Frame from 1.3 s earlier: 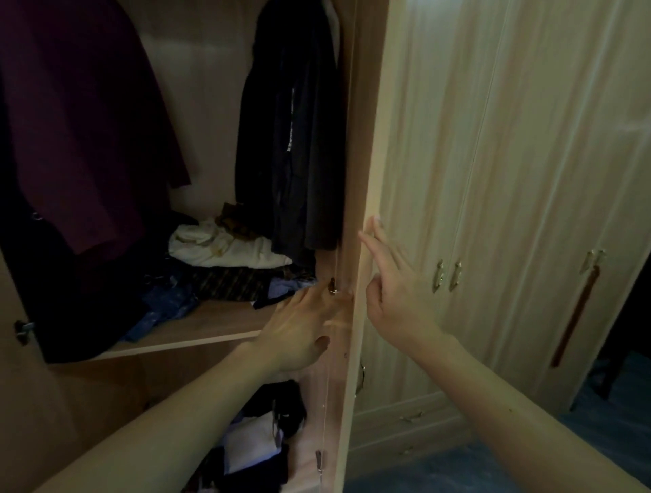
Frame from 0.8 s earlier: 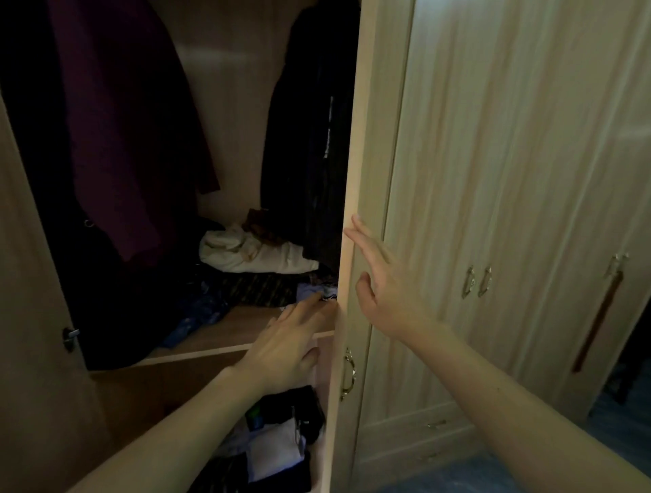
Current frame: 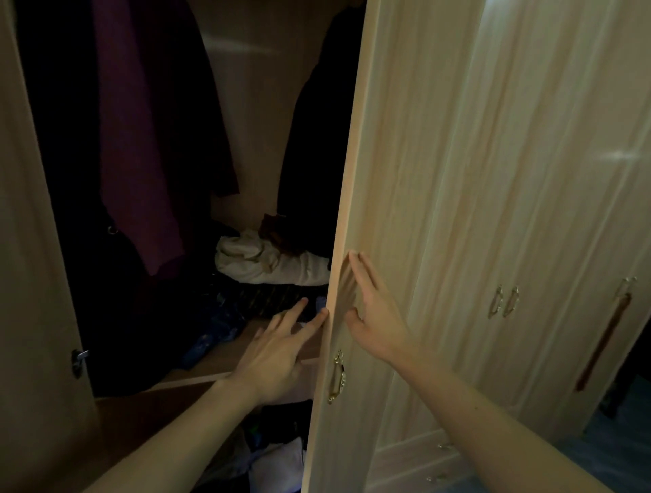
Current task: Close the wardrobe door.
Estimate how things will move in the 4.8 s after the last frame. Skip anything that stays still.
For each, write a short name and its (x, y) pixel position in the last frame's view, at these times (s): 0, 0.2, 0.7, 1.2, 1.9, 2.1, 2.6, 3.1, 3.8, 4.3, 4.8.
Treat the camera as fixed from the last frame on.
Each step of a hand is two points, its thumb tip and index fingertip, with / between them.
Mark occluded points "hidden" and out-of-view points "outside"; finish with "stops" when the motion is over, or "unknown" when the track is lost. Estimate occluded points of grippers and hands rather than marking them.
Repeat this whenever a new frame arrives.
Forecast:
light wooden wardrobe door: (388, 232) (373, 235) (359, 231) (357, 224) (355, 227) (358, 226) (353, 248) stops
light wooden wardrobe door: (31, 290) (31, 290) (31, 290) (31, 290) (31, 290) (31, 290) (31, 290) (31, 290) (31, 290) outside outside
left hand: (298, 355)/(325, 305) (279, 347)/(306, 297) (263, 325)/(283, 280) (259, 309)/(271, 265) (255, 307)/(265, 264) (253, 304)/(263, 260) (216, 342)/(219, 288) (183, 385)/(177, 315) outside outside outside
right hand: (351, 308)/(355, 251) (336, 299)/(332, 247) (319, 286)/(309, 236) (300, 281)/(296, 239) (290, 286)/(292, 243) (293, 276)/(297, 242) (250, 314)/(261, 276) (234, 344)/(238, 294) outside outside outside

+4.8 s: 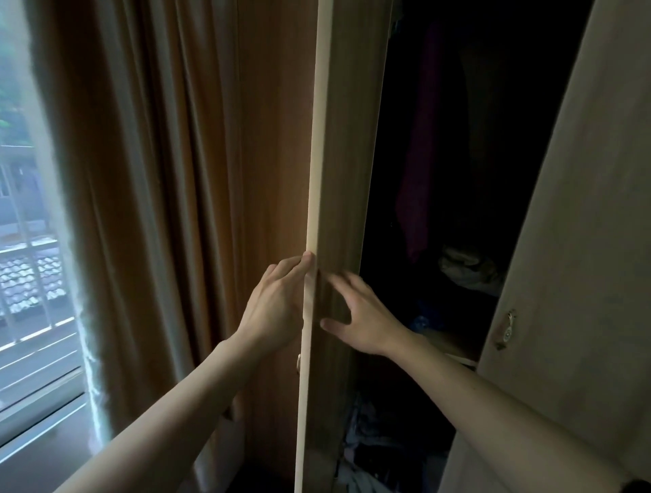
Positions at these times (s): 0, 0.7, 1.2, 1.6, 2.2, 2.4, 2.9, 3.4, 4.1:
light wooden wardrobe door: (336, 234) (368, 260) (385, 261) (391, 250) (396, 251) (398, 253) (393, 247) (385, 239) (380, 242)
left hand: (290, 302)/(306, 249) (333, 318)/(371, 263) (420, 318)/(467, 265) (486, 312)/(517, 259) (492, 295)/(515, 261) (492, 290)/(519, 257) (490, 287)/(519, 255) (494, 284)/(514, 249) (493, 281)/(510, 245)
right hand: (318, 318)/(325, 268) (373, 361)/(379, 306) (448, 366)/(454, 312) (491, 355)/(498, 309) (506, 340)/(513, 295) (506, 339)/(514, 296) (527, 328)/(528, 289) (532, 318)/(538, 285) (528, 320)/(545, 280)

